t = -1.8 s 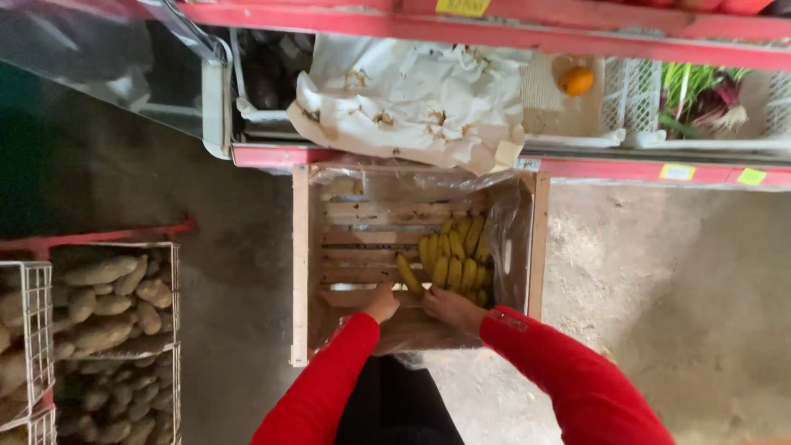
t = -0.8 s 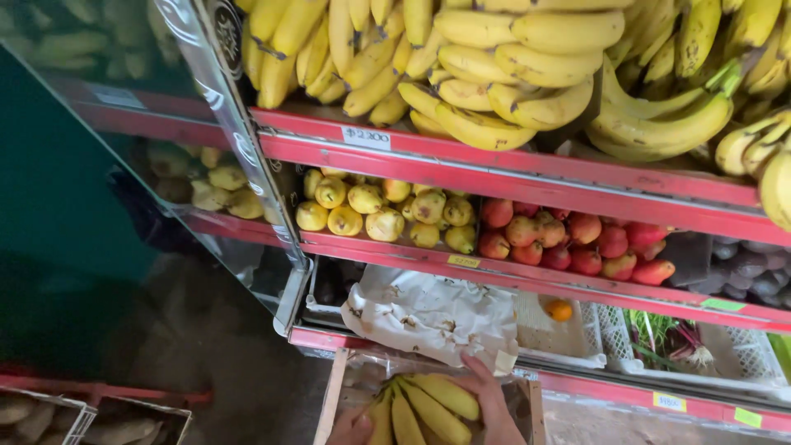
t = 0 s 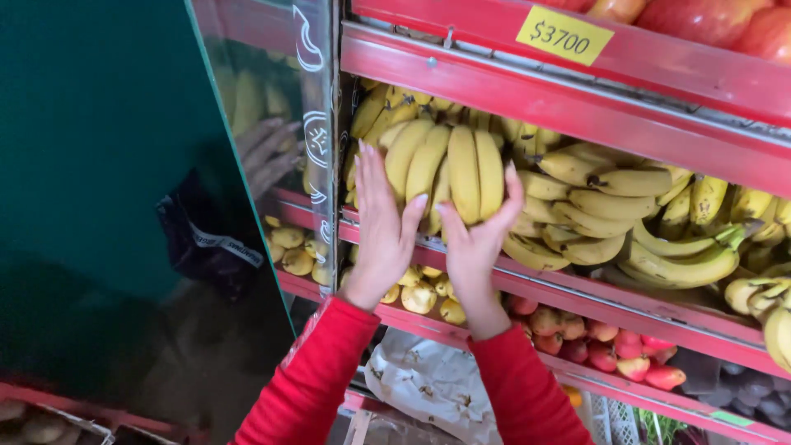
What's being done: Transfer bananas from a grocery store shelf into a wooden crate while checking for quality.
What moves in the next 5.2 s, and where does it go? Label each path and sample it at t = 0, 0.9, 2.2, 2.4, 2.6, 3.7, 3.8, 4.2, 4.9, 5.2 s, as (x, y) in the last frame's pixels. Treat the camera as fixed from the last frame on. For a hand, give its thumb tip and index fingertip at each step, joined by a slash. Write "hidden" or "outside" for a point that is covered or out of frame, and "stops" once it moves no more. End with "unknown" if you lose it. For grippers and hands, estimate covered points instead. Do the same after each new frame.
large yellow banana bunch: (442, 171) (442, 167) hidden hidden hidden (378, 164) stops
greenish-yellow banana bunch: hidden hidden outside outside outside (456, 398) (461, 335) (491, 198) (450, 162) (454, 157)
left hand: (424, 199)/(375, 147) (434, 193)/(407, 134) outside outside outside outside/(439, 396) (455, 412)/(442, 358) (492, 222)/(476, 186) (464, 208)/(406, 141) (476, 190)/(412, 129)
right hand: (446, 208)/(515, 175) (431, 230)/(485, 178) outside outside outside (480, 437)/(501, 375) (499, 407)/(519, 320) (540, 243)/(577, 203) (516, 148)/(538, 128) (493, 188)/(522, 161)

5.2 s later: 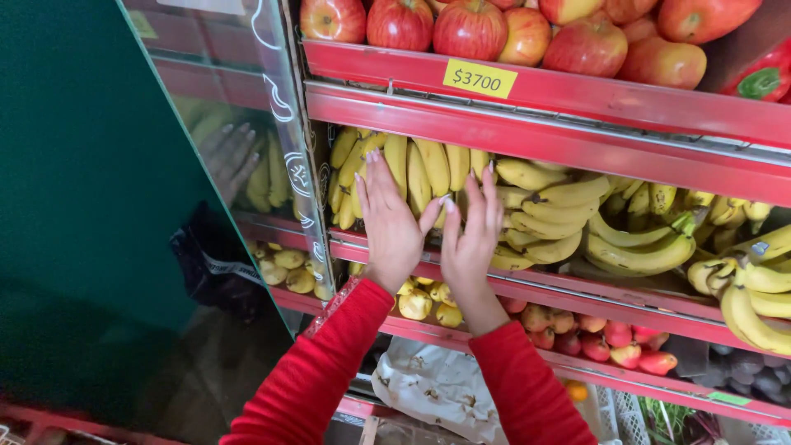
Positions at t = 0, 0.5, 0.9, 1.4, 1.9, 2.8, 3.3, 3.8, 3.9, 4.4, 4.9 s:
greenish-yellow banana bunch: (428, 168) (420, 167) (432, 165) (448, 162) (431, 174) (431, 174) hidden hidden hidden hidden hidden
stained white paper sheet: (435, 389) (435, 389) (435, 389) (435, 389) (435, 389) (435, 389) (435, 389) (458, 336) (462, 339) (431, 418) outside
left hand: (443, 200)/(380, 155) (437, 229)/(377, 156) (475, 205)/(401, 151) (490, 207)/(412, 147) (474, 221)/(398, 172) (435, 406)/(412, 374) (382, 441)/(356, 414) (440, 405)/(431, 394) (440, 406)/(431, 400) (379, 440)/(352, 434) outside/(408, 433)
right hand: (456, 198)/(478, 172) (435, 192)/(482, 150) (465, 175)/(490, 139) (509, 198)/(587, 170) (521, 216)/(595, 181) (529, 432)/(550, 411) outside (472, 382)/(471, 375) (478, 386)/(474, 381) outside outside

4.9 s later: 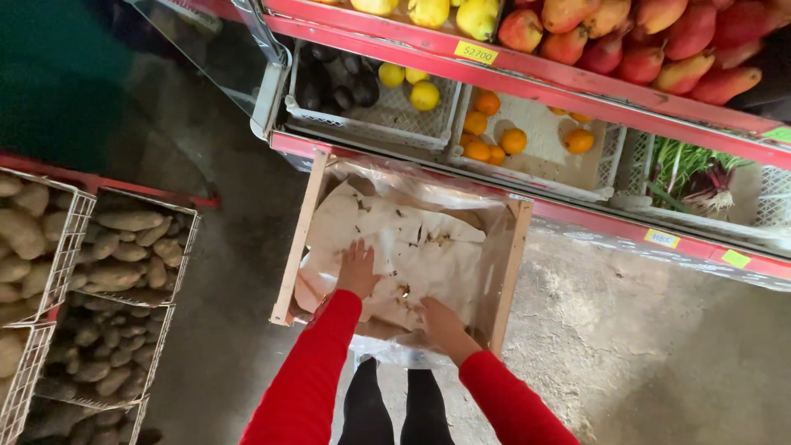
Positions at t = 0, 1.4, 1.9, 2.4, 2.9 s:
stained white paper sheet: (393, 260) outside (721, 423) (686, 368) (664, 352)
plastic-lined wooden crate: (402, 257) (637, 428) (682, 401) (660, 364) (642, 348)
left hand: (382, 274)/(370, 240) (548, 383)/(524, 374) (599, 386)/(577, 381) (600, 362)/(582, 355) (590, 357)/(578, 348)
right hand: (420, 312)/(414, 303) outside outside/(764, 427) (736, 387)/(727, 369) (704, 370)/(695, 355)

